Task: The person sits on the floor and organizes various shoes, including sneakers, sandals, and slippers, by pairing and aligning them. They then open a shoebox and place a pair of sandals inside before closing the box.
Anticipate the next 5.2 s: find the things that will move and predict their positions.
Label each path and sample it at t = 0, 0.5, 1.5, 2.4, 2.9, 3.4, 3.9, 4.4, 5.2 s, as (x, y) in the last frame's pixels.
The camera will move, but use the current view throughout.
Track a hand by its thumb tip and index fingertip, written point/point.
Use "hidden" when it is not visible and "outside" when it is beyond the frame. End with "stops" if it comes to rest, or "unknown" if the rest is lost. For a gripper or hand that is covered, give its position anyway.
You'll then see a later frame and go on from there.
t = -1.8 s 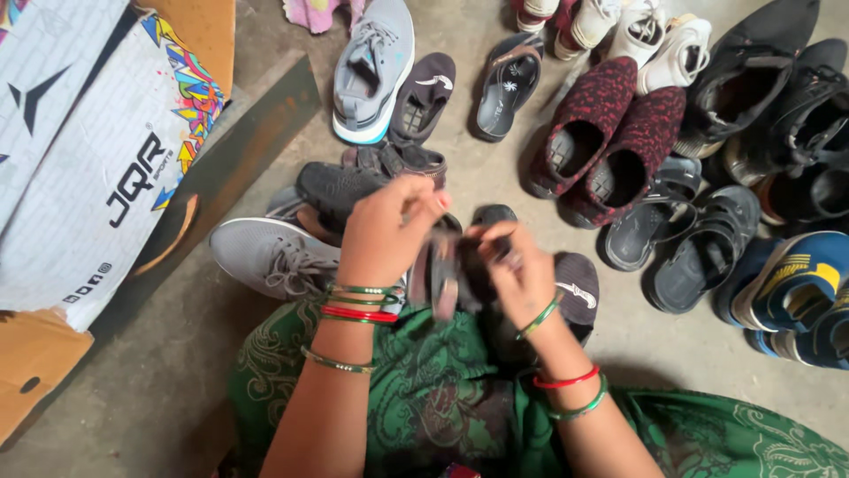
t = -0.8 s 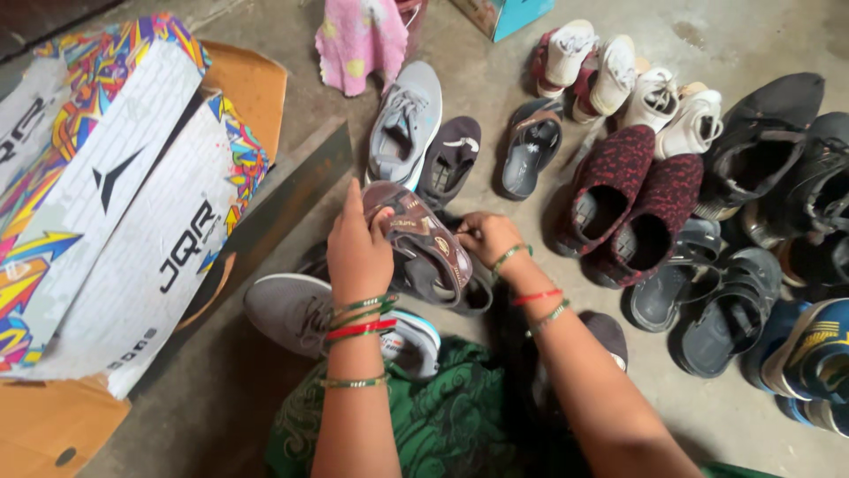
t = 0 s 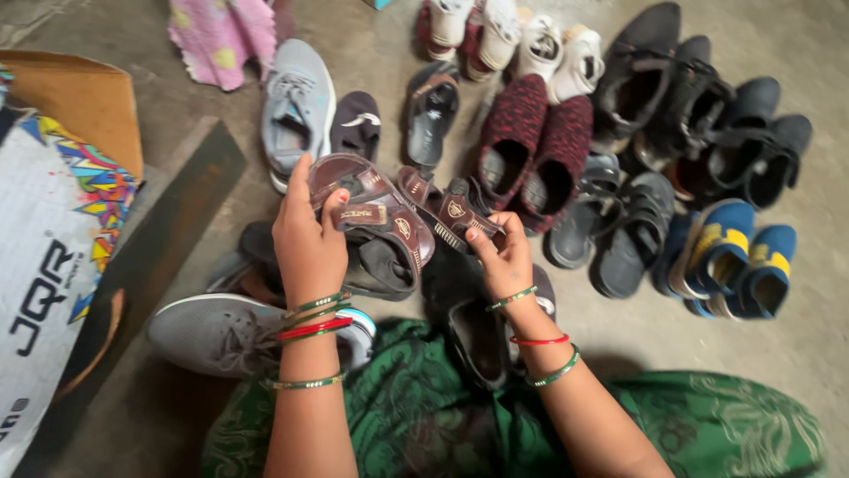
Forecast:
brown strap sandal: (373, 223) (408, 242) (356, 197) (332, 189) (346, 192) (385, 86) (402, 79) (398, 87) (383, 81)
brown strap sandal: (448, 208) (478, 226) (379, 65) (368, 68) (345, 64) stops
left hand: (340, 190)/(306, 155) (393, 207)/(367, 179) (353, 181)/(324, 156) (336, 174)/(301, 150) (340, 176)/(304, 150) (351, 177)/(340, 152) (358, 180)/(344, 158) (360, 187)/(345, 163) (354, 191)/(338, 170)
right hand: (474, 230)/(484, 227) (489, 259)/(507, 259) (381, 104)/(385, 93) (355, 106)/(358, 85) (388, 184)/(364, 154) (407, 93)/(408, 83) (396, 116)/(420, 83) (405, 128)/(417, 98) (401, 162)/(385, 151)

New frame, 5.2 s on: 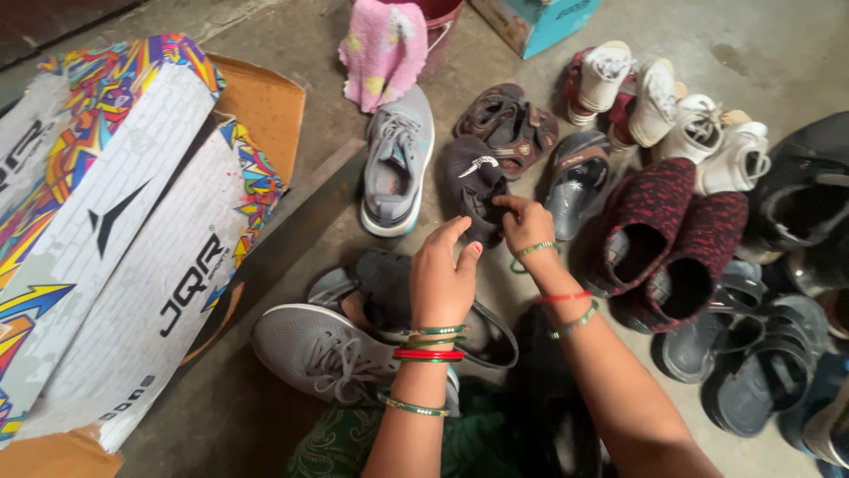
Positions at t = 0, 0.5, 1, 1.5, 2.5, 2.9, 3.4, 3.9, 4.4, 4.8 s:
dark slip-on shoe with white logo: (476, 186) (495, 201) (488, 219) stops
pair of maroon knit shoes: (663, 242) (663, 242) (663, 242) (663, 242) (639, 172) (628, 191) (649, 195) (646, 207) (653, 210) (670, 204)
left hand: (476, 244)/(464, 219) (477, 245)/(466, 218) (444, 271)/(444, 256) (494, 278)/(494, 246) (530, 290)/(529, 257) stops
right hand: (514, 215)/(500, 200) (508, 249)/(512, 226) (503, 282)/(499, 265) (502, 295)/(506, 275) (580, 211)/(614, 189) (576, 213)/(607, 199) (595, 221)/(628, 208) (598, 228)/(633, 210) (625, 243)/(637, 221) (634, 241)/(646, 217)

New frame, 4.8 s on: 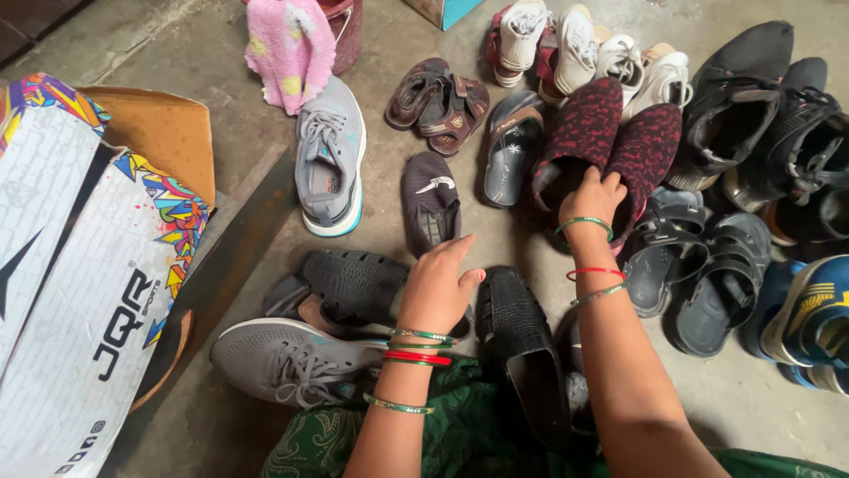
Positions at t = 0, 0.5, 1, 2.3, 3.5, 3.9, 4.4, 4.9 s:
pair of maroon knit shoes: (606, 157) (597, 164) (599, 175) stops
black textured loafer: (523, 351) (523, 351) (523, 351) (676, 241) stops
black textured loafer: (371, 292) (371, 292) (371, 292) (371, 292) (371, 292) (371, 292) (364, 292) (767, 274)
left hand: (479, 272)/(468, 234) (477, 275)/(466, 236) (455, 286)/(453, 252) (629, 253)/(637, 221) (546, 332)/(554, 302) (525, 349)/(526, 334) (420, 321)/(412, 295) (707, 349)/(726, 307)
right hand: (582, 198)/(591, 173) (556, 209)/(573, 186) (542, 328)/(547, 277) (677, 265)/(698, 244) (589, 328)/(587, 298) (541, 346)/(529, 316) (410, 297)/(397, 275) (751, 336)/(767, 292)

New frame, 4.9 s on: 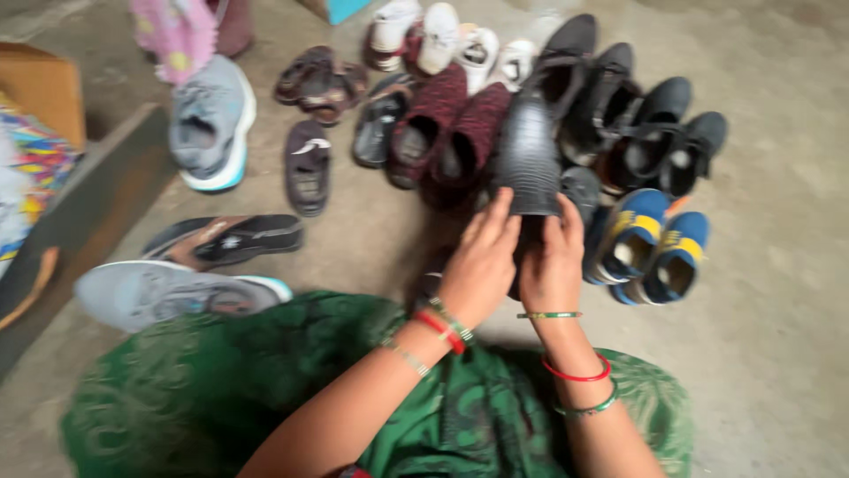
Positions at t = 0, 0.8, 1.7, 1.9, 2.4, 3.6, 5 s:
dark slip-on shoe with white logo: (308, 167) (308, 167) (308, 167) (308, 167) (307, 164) (331, 204) (313, 203)
dark slip-on shoe with white logo: (430, 281) (430, 281) (430, 285) (409, 275) (363, 210) (370, 241) (349, 201)
black textured loafer: (529, 179) (588, 191) (562, 216) stops
black flip-flop with brown strap: (381, 119) (381, 119) (381, 119) (381, 119) (381, 119) (381, 119) (402, 126)
left hand: (504, 249)/(513, 212) (555, 229)/(564, 203) (406, 270)/(411, 251) (386, 261)/(392, 242) (332, 204)/(324, 181) (359, 208)/(364, 207) (326, 162)/(323, 129)
right hand: (540, 239)/(548, 203) (562, 229)/(574, 209) (452, 281)/(444, 259) (442, 265)/(431, 249) (396, 214)/(385, 206) (375, 202)/(378, 193) (398, 123)/(408, 109)

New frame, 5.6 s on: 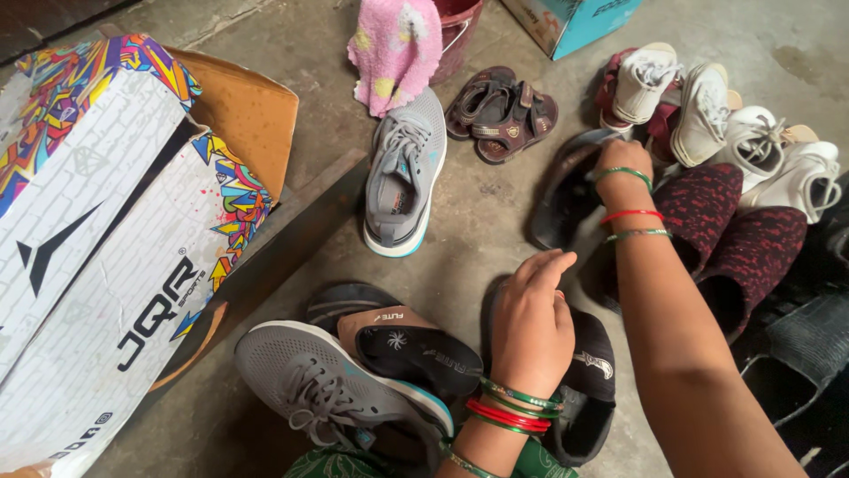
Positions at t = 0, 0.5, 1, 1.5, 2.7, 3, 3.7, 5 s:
black flip-flop with brown strap: (573, 186) (533, 161) (548, 169) stops
black flip-flop with brown strap: (397, 341) (397, 341) (396, 327) (589, 217) (608, 190) (621, 197) (612, 203) hidden
grey lace-up sneaker: (405, 173) (405, 173) (405, 173) (405, 173) (405, 173) (405, 173) (405, 173) (626, 197)
left hand: (555, 295)/(566, 254) (557, 284)/(567, 240) (536, 281)/(551, 232) (549, 288)/(573, 246) (549, 282)/(576, 248) (549, 283)/(575, 246) (512, 258)/(513, 218) (506, 260)/(511, 224)
right hand: (611, 156)/(610, 153) (557, 161)/(553, 144) (412, 320)/(395, 287) (598, 239)/(612, 209) (556, 231)/(572, 203) (554, 249)/(568, 206) (519, 225)/(530, 197) (628, 232)/(665, 199)

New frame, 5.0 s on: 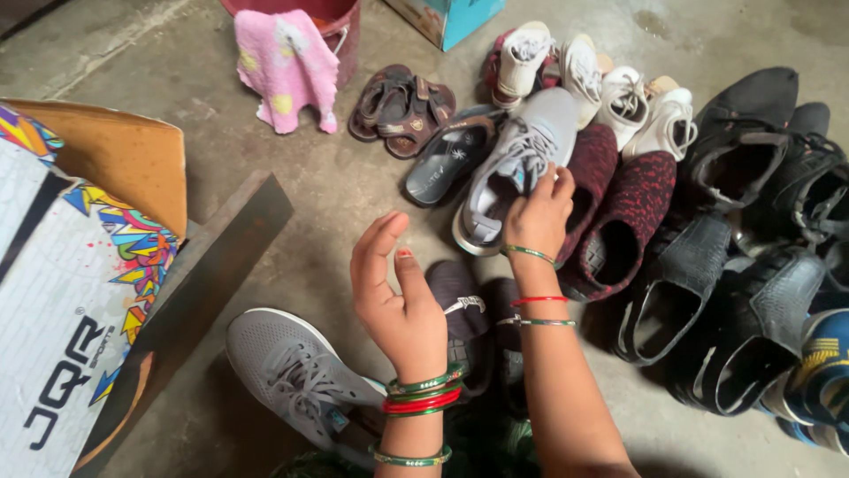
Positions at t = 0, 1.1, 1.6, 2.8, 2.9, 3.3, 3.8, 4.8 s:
dark slip-on shoe with white logo: (511, 339) (511, 339) (511, 339) (511, 339) (511, 339) (511, 339) (511, 339) (521, 317)
grey lace-up sneaker: (516, 170) (500, 181) stops
grey lace-up sneaker: (308, 385) (308, 385) (303, 386) (453, 129) stops
left hand: (402, 252)/(398, 218) (390, 259)/(385, 223) (390, 256)/(389, 225) (407, 248)/(409, 213) (407, 247)/(409, 214) (405, 247)/(407, 213) (415, 262)/(416, 235) (371, 129)/(368, 124)
right hand: (527, 202)/(552, 166) (343, 365)/(316, 341) (321, 412)/(287, 365) (469, 107)/(477, 101) (466, 104)/(474, 97) (465, 113)/(475, 101) (524, 259)/(527, 256) (479, 374)/(480, 347)

